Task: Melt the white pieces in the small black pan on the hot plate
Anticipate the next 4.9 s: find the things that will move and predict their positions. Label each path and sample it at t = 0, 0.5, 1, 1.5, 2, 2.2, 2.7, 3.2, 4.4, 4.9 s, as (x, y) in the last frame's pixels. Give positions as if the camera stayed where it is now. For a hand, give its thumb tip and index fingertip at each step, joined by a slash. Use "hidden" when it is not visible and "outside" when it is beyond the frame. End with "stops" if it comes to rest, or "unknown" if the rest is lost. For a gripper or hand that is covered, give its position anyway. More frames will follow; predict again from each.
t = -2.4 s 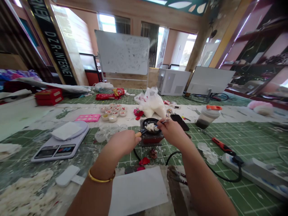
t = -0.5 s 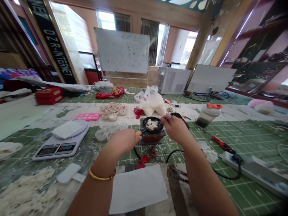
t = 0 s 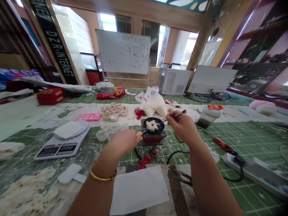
thin metal stirring spoon: (170, 118) (167, 118) (167, 120) (160, 120) (166, 120) (163, 121) (169, 121) (166, 121) (163, 122) (163, 120)
right hand: (167, 117)/(166, 119) (166, 118)/(166, 120) (163, 120)/(162, 123) (161, 119)/(160, 121) (162, 118)/(161, 120) (163, 119)/(161, 122) (166, 119)/(166, 123) (163, 120)/(162, 124) (163, 120)/(161, 123) (164, 119)/(163, 121)

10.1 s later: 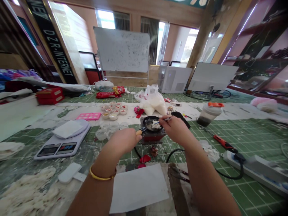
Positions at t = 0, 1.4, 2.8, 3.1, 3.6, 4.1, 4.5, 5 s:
white wax pieces: (155, 125) (148, 122) (151, 123) (152, 123) (153, 123) (154, 126) stops

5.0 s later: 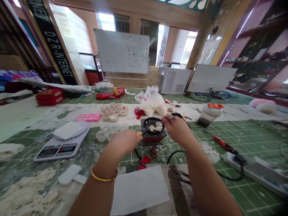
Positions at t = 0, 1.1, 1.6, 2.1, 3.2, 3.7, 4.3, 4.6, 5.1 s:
thin metal stirring spoon: (166, 119) (166, 121) (161, 124) (164, 122) (166, 119) (162, 121) (161, 122) (158, 121) (167, 120)
right hand: (163, 119)/(162, 121) (164, 122)/(163, 125) (161, 122)/(159, 126) (163, 121)/(161, 123) (164, 119)/(163, 122) (160, 121)/(158, 124) (160, 121)/(159, 123) (158, 120)/(156, 121) (163, 120)/(162, 123)

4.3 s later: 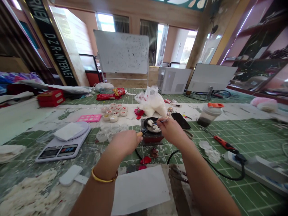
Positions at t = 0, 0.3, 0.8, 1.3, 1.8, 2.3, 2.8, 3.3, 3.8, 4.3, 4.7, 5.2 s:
thin metal stirring spoon: (161, 122) (159, 122) (167, 120) (166, 121) (170, 119) (168, 119) (167, 120) (166, 120) (165, 120) (161, 121) (165, 121) (168, 118)
right hand: (161, 121)/(159, 124) (159, 121)/(157, 122) (164, 120)/(163, 124) (164, 119)/(164, 123) (169, 117)/(168, 121) (166, 118)/(165, 122) (165, 118)/(164, 122) (166, 118)/(165, 123) (161, 119)/(159, 122) (161, 120)/(160, 123) (165, 119)/(165, 123) (167, 117)/(164, 119)

